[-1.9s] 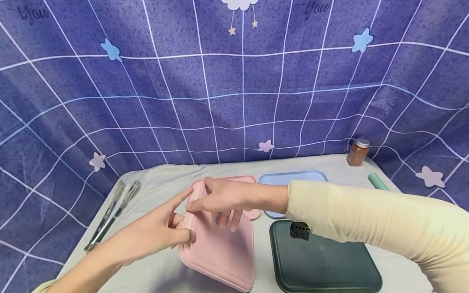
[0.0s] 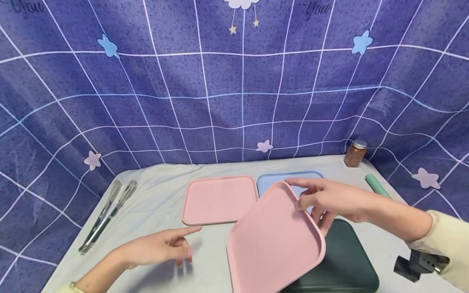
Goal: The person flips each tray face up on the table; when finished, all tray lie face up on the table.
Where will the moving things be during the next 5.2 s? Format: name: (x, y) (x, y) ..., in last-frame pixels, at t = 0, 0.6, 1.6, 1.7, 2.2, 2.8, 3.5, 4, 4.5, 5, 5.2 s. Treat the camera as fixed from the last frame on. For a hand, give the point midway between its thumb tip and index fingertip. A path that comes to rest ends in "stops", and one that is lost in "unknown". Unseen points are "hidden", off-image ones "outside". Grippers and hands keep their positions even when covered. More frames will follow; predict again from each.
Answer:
pink plastic tray: (273, 241) (248, 246) (225, 250) (224, 251) (219, 256) stops
left hand: (191, 237) (192, 244) (173, 240) (172, 240) (168, 246) (169, 247) (170, 251) stops
right hand: (284, 193) (280, 212) (267, 232) (266, 234) (260, 240) (259, 244) (258, 244) (257, 246) (255, 245) stops

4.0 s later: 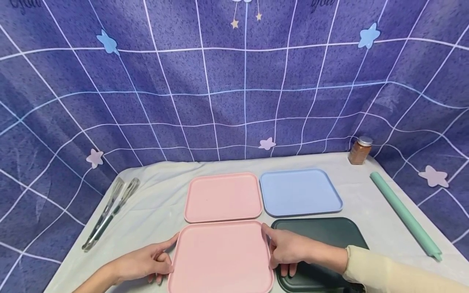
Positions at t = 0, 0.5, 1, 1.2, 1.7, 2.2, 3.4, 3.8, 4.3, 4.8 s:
left hand: (172, 249) (172, 250) (171, 250) (171, 251) (171, 240) (230, 223) (271, 250) (270, 249) stops
right hand: (260, 245) (257, 245) (257, 243) (257, 242) (257, 239) (285, 226) (355, 239) stops

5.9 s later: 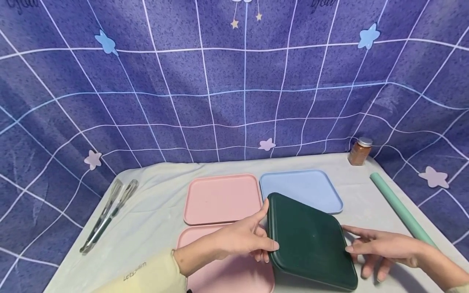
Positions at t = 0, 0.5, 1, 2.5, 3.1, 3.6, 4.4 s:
dark green plastic tray: (309, 240) (310, 239) (313, 240) (325, 244) (345, 232) (350, 224) (337, 226)
left hand: (268, 220) (273, 211) (276, 210) (292, 210) (297, 229) (275, 225) (266, 216)
right hand: (342, 237) (336, 237) (307, 211) (289, 207) (316, 186) (370, 169) (376, 190)

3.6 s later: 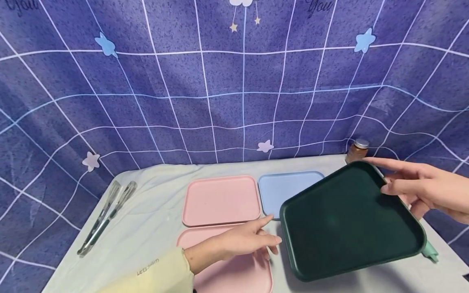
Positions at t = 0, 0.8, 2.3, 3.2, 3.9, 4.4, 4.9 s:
dark green plastic tray: (347, 225) (334, 226) (326, 253) (322, 253) stops
left hand: (273, 226) (265, 217) (269, 236) (267, 239) stops
right hand: (366, 170) (372, 190) (364, 244) (356, 240) stops

